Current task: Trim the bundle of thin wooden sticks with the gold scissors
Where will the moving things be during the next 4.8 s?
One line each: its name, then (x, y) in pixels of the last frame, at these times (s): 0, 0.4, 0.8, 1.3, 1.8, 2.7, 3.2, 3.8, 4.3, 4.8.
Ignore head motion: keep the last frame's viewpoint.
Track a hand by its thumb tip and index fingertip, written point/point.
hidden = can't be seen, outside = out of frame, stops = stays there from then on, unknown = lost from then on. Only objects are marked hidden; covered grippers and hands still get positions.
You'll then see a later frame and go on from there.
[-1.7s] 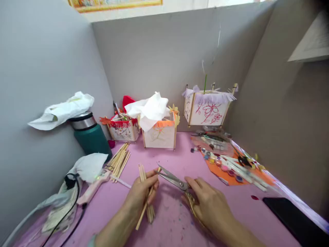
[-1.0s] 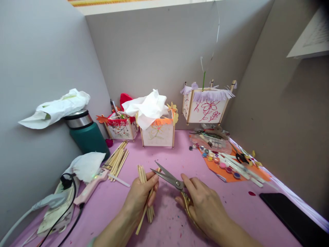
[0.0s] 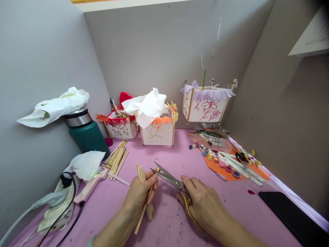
gold-handled scissors: (181, 187) (181, 187) (184, 184) (181, 186) (183, 184) (181, 186) (181, 184) (180, 185) (184, 183) (187, 194)
left hand: (160, 174)/(157, 186) (158, 176)/(158, 182) (158, 174)/(160, 175) (158, 174)/(157, 184) (158, 174)/(160, 171) (162, 177)/(159, 186) (160, 176)/(161, 179) (160, 175)/(158, 186) (160, 175)/(163, 172) (156, 172)/(158, 168)
right hand: (184, 193)/(181, 180) (187, 193)/(185, 192) (187, 190)/(185, 190) (187, 193)/(182, 183) (191, 191)/(183, 179) (188, 192)/(182, 176) (188, 191)/(184, 188) (188, 193)/(182, 178) (193, 190)/(187, 186) (184, 185)/(178, 204)

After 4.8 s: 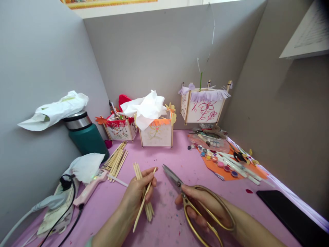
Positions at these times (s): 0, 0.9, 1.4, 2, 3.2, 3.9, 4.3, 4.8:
gold-handled scissors: (185, 193) (180, 183) (179, 186) (180, 187) (180, 188) (179, 187) (179, 186) (182, 180)
left hand: (155, 173)/(157, 169) (158, 174)/(160, 175) (159, 176)/(160, 178) (160, 173)/(157, 189) (161, 175)/(155, 191) (161, 174)/(155, 188) (161, 175)/(154, 192) (156, 174)/(157, 168)
right hand: (182, 185)/(177, 204) (185, 191)/(184, 187) (188, 193)/(180, 178) (186, 194)/(180, 178) (188, 195)/(181, 177) (187, 194)/(180, 175) (185, 191)/(180, 173) (188, 188)/(183, 173)

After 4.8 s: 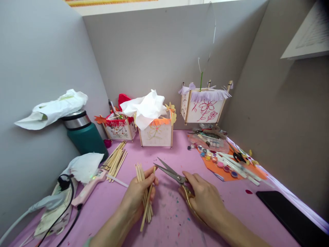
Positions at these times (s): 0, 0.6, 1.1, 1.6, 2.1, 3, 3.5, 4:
gold-handled scissors: (182, 180) (180, 186) (179, 189) (180, 185) (180, 187) (183, 183) (189, 186) (189, 186)
black smartphone: (291, 215) (291, 215) (291, 215) (291, 215) (291, 215) (291, 215) (301, 223) (295, 222)
left hand: (155, 174)/(157, 168) (158, 172)/(157, 187) (159, 174)/(153, 189) (155, 174)/(157, 170) (156, 175)/(156, 186) (156, 174)/(157, 168) (158, 178)/(158, 171) (158, 178)/(158, 172)
right hand: (188, 189)/(182, 174) (187, 192)/(180, 175) (187, 194)/(180, 179) (187, 191)/(180, 177) (186, 193)/(180, 180) (191, 193)/(187, 186) (293, 226)/(301, 211) (285, 219)/(287, 199)

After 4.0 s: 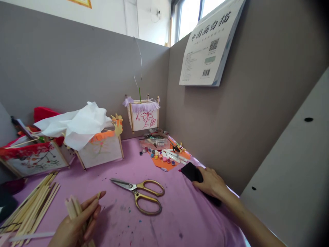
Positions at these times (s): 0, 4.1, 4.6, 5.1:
bundle of thin wooden sticks: (80, 221) hidden (70, 223) (67, 227)
black smartphone: (198, 180) (194, 175) stops
small clear plastic bag: hidden (172, 141) (139, 156) (100, 212)
right hand: (196, 181)/(196, 168) (174, 150)/(174, 147) (152, 155)/(148, 157) (121, 204)/(110, 208)

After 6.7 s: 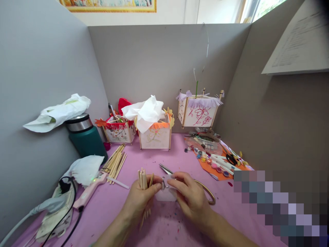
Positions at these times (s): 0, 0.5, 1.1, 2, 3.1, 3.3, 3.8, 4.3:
small clear plastic bag: (166, 191) (167, 188) (166, 185) (167, 183) (167, 178) (170, 182) stops
left hand: (164, 183)/(161, 181) (167, 188)/(166, 181) (157, 175)/(163, 184) (161, 180)/(159, 190) (161, 180)/(162, 191) (163, 183)/(161, 194) (163, 183)/(165, 190) (166, 185)/(159, 195)
right hand: (179, 189)/(168, 181) (173, 189)/(171, 190) (174, 186)/(171, 191) (171, 185)/(175, 197) (171, 190)/(168, 176) (169, 192)/(171, 169) stops

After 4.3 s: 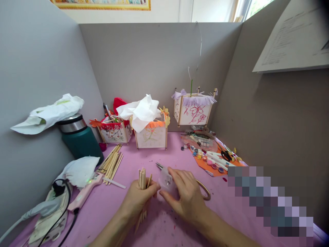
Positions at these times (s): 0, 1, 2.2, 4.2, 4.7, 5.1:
small clear plastic bag: (167, 181) (165, 187) (167, 179) (180, 177) (163, 178) (154, 198)
left hand: (162, 182)/(155, 193) (161, 184)/(163, 187) (156, 177)/(157, 187) unknown
right hand: (165, 190)/(168, 169) (164, 193)/(165, 172) (167, 188)/(168, 168) (188, 178)/(185, 189) (165, 191)/(164, 200) (165, 197)/(158, 183)

